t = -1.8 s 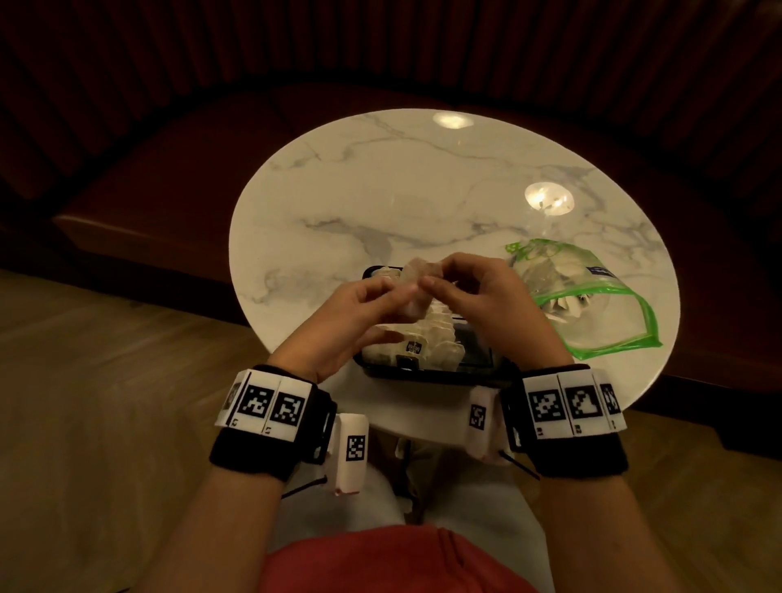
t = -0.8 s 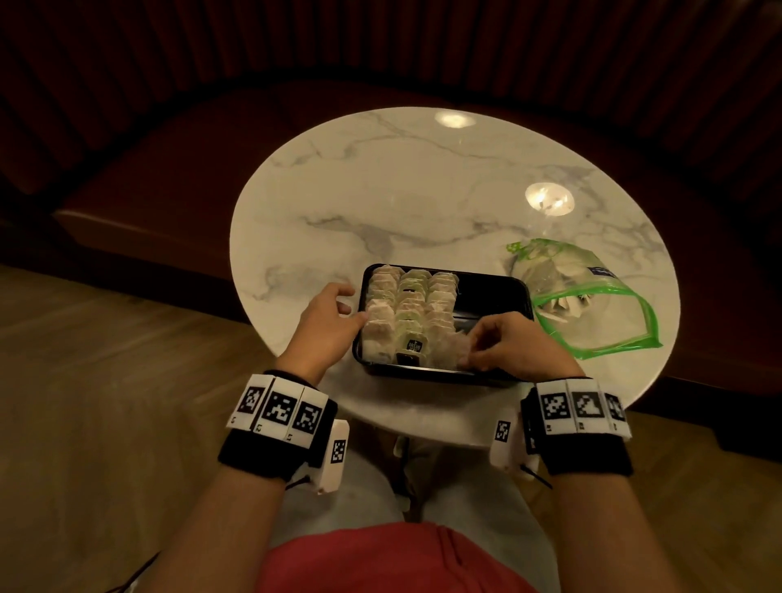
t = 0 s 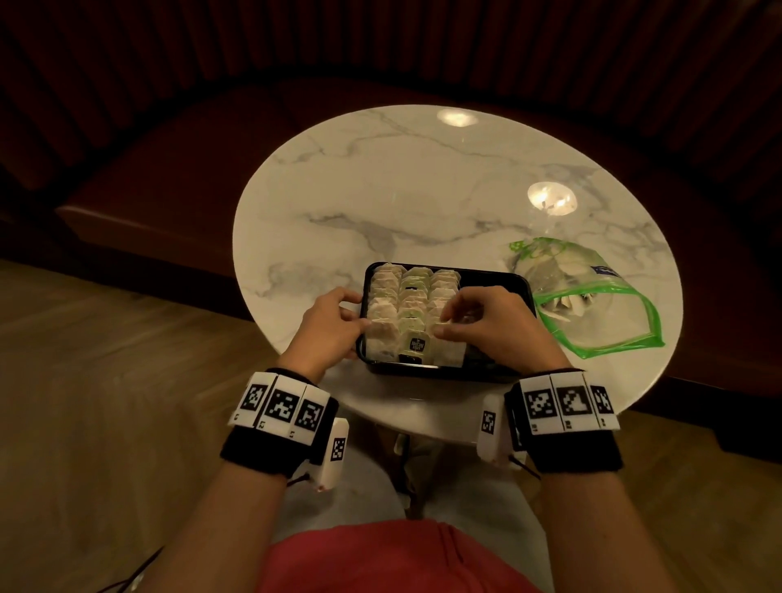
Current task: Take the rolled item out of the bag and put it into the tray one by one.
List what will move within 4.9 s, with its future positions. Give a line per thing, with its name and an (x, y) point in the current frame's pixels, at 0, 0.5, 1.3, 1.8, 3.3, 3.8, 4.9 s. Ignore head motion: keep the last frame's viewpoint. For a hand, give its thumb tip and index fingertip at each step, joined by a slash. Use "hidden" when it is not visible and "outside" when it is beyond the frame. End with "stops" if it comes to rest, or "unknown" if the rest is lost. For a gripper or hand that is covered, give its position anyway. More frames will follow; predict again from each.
rolled white tea bag with tag: hidden hidden hidden hidden (578, 293) (577, 299) (414, 281)
left hand: (367, 319)/(365, 297) (368, 319)/(365, 297) (370, 319)/(366, 297) (432, 277)/(433, 272) (548, 307)/(566, 285) (587, 316)/(585, 274) (455, 305)/(460, 296)
right hand: (431, 333)/(441, 322) (421, 331)/(422, 330) (464, 339)/(463, 331) (553, 319)/(553, 325) (585, 296)/(577, 291) (580, 302)/(565, 283) (474, 286)/(471, 281)

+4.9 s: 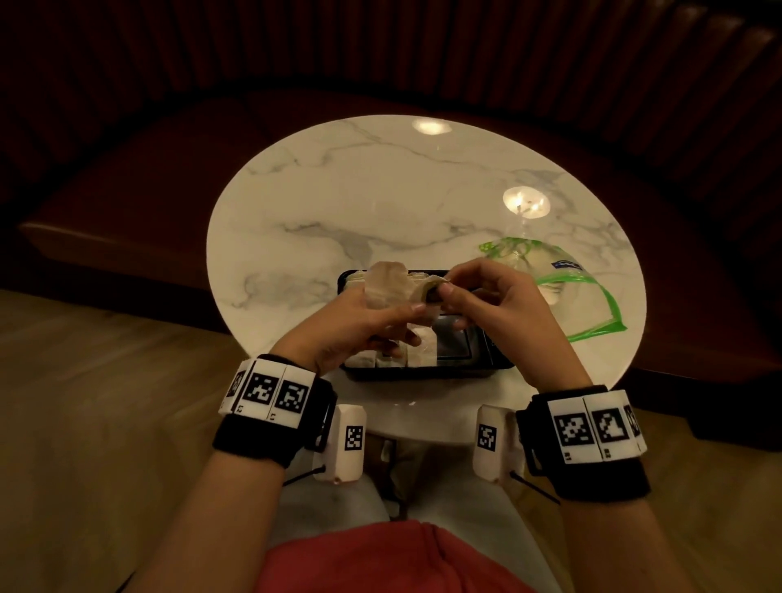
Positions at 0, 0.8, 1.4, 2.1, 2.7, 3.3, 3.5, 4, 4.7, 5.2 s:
rolled white tea bag with tag: (426, 291) (450, 286) (441, 298) (438, 292) hidden hidden hidden hidden hidden hidden
rolled white tea bag: hidden hidden hidden (376, 277) (439, 294) (438, 298) (436, 299) (433, 299) stops
rolled white tea bag: hidden hidden hidden hidden hidden hidden hidden hidden (351, 281) (381, 300)
rolled white tea bag with tag: (387, 285) (326, 283) (322, 305) (371, 287) (317, 280) (314, 300) (315, 300) (315, 301) (348, 287) (369, 282)
left hand: (427, 307)/(432, 298) (355, 289)/(348, 290) (342, 318)/(344, 307) (387, 297)/(396, 286) (345, 287)/(343, 286) (342, 321)/(330, 300) (341, 320)/(330, 301) (339, 322)/(331, 301) (379, 299)/(376, 273) (388, 286)/(412, 291)
right hand: (444, 287)/(442, 283) (451, 265)/(450, 268) (445, 287)/(439, 286) (418, 250)/(417, 252) (441, 274)/(437, 275) (449, 279)/(438, 280) (446, 281)/(438, 282) (440, 283)/(439, 282) (369, 266)/(371, 262) (380, 276)/(382, 252)

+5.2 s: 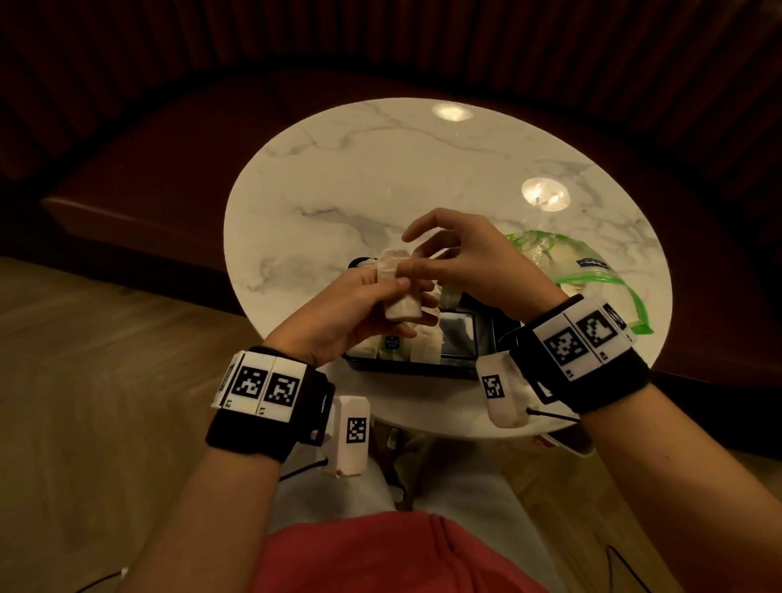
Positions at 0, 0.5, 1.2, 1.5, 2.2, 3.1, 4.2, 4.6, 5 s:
rolled white tea bag: (400, 291) (427, 284) (456, 296) (452, 295) (452, 304) hidden hidden hidden hidden
rolled white tea bag with tag: (389, 271) (388, 280) (330, 288) (329, 286) (417, 283) (453, 299) stops
left hand: (407, 277)/(432, 283) (416, 296)/(420, 285) (351, 303)/(347, 294) (351, 300)/(342, 288) (423, 298)/(422, 283) (339, 300)/(352, 284) stops
right hand: (400, 266)/(403, 241) (427, 261)/(424, 257) (462, 283)/(459, 281) (459, 276)/(455, 275) (422, 263)/(418, 263) (460, 279)/(454, 279) (452, 328)/(444, 322) (467, 319)/(481, 317) (456, 327)/(470, 310)

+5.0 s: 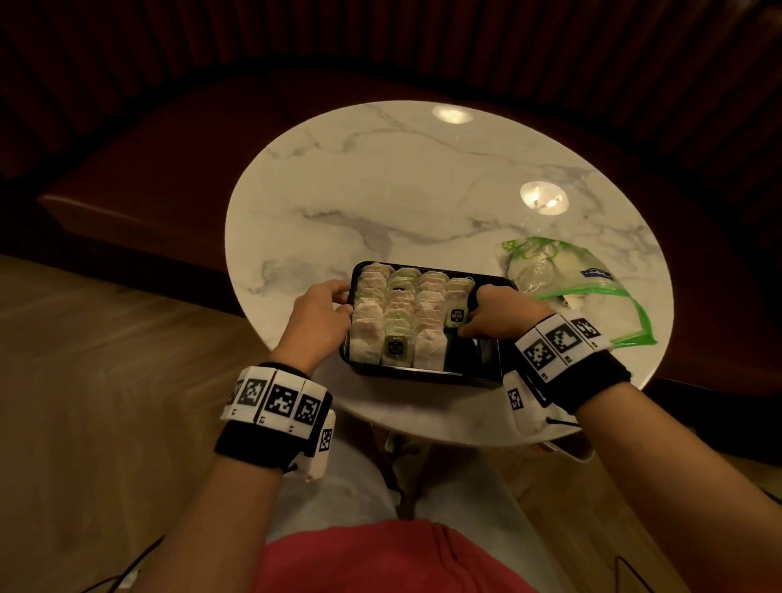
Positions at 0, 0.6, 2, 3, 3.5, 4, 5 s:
left hand: (345, 303)/(355, 283) (347, 303)/(355, 283) (537, 329)/(552, 306) (552, 331)/(549, 315) (554, 332)/(547, 314) (551, 330)/(542, 310) (549, 219)/(568, 263)
right hand: (460, 333)/(474, 315) (443, 341)/(440, 325) (538, 293)/(552, 278) (564, 313)/(561, 305) (540, 315)/(544, 307) (560, 315)/(567, 301) (533, 316)/(516, 298)

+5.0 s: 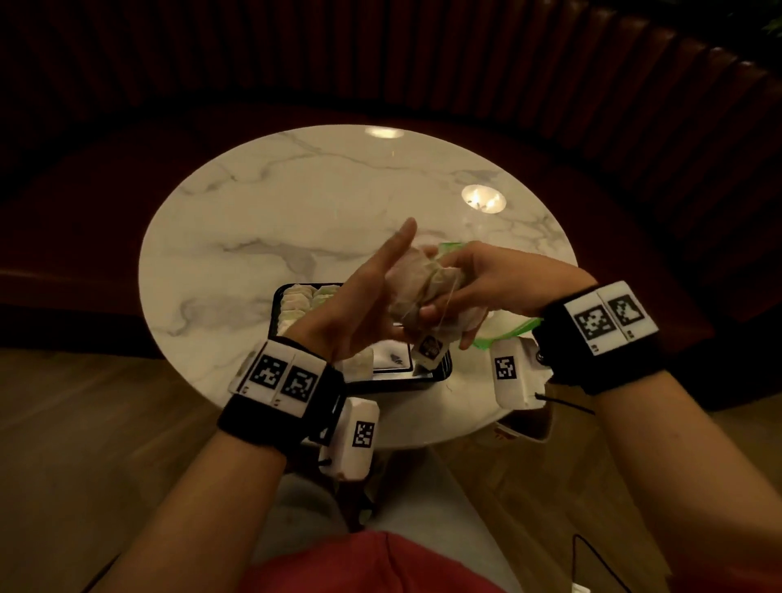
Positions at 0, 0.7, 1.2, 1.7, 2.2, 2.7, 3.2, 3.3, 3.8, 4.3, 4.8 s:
bunch of white tea bags: (423, 297) (347, 309) (335, 300) (314, 289) (293, 285) (278, 295) (297, 296) (298, 296) (271, 301) (303, 304) (313, 302)
rolled white tea bag with tag: hidden hidden (379, 263) (369, 269) (371, 265) (371, 276) (357, 272) (360, 277) (371, 268) (352, 287) (354, 286)
left hand: (416, 223)/(453, 260) (353, 271)/(387, 286) (322, 254)/(359, 264) (350, 280)/(348, 276) (322, 268)/(316, 267) (304, 276)/(300, 277) (324, 281)/(320, 285) (324, 282)/(320, 285) (298, 281)/(297, 282) (327, 262)/(346, 280) (347, 284)/(348, 287)
right hand: (422, 312)/(407, 299) (345, 313)/(338, 274) (367, 256)/(360, 251) (364, 264)/(360, 264) (381, 258)/(365, 255) (386, 278)/(383, 245) (366, 261)/(371, 253) (366, 271)/(371, 255) (377, 270)/(376, 227) (356, 286)/(354, 239) (360, 283)/(367, 246)

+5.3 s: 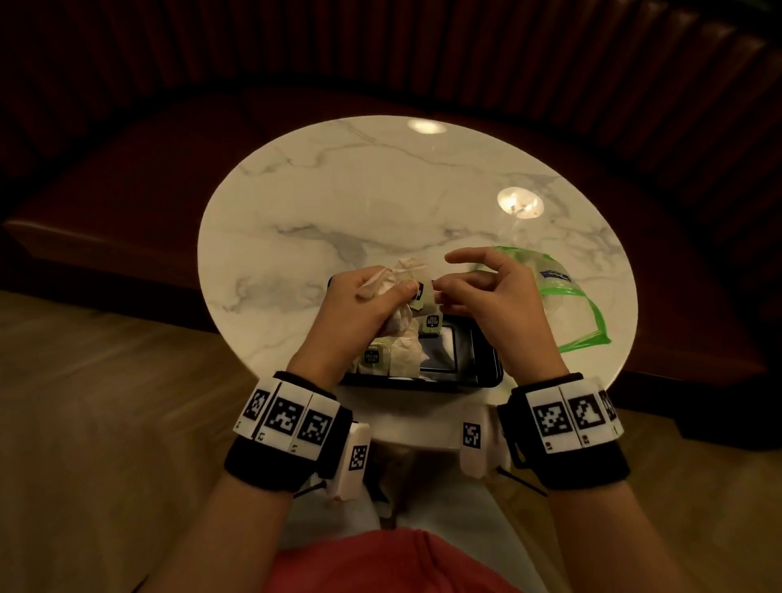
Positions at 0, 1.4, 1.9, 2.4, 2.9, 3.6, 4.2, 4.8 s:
bunch of white tea bags: (387, 297) (387, 308) (389, 309) (390, 307) (403, 316) (364, 303) (370, 304) (386, 298)
rolled white tea bag with tag: (418, 287) (427, 303) (431, 305) (437, 288) (445, 297) (441, 315) (433, 323) (430, 326)
left hand: (411, 281)/(402, 300) (419, 289)/(424, 314) (424, 284)/(426, 307) (429, 283)/(429, 282) (444, 320)/(443, 312) (390, 273)/(396, 292) (383, 283)/(383, 282) (410, 291)/(410, 276)
right hand: (444, 281)/(444, 260) (445, 279)/(453, 261) (440, 291)/(440, 272) (457, 275)/(453, 269) (459, 272)/(453, 271) (449, 303)/(441, 303) (441, 303)/(431, 303) (407, 275)/(405, 274)

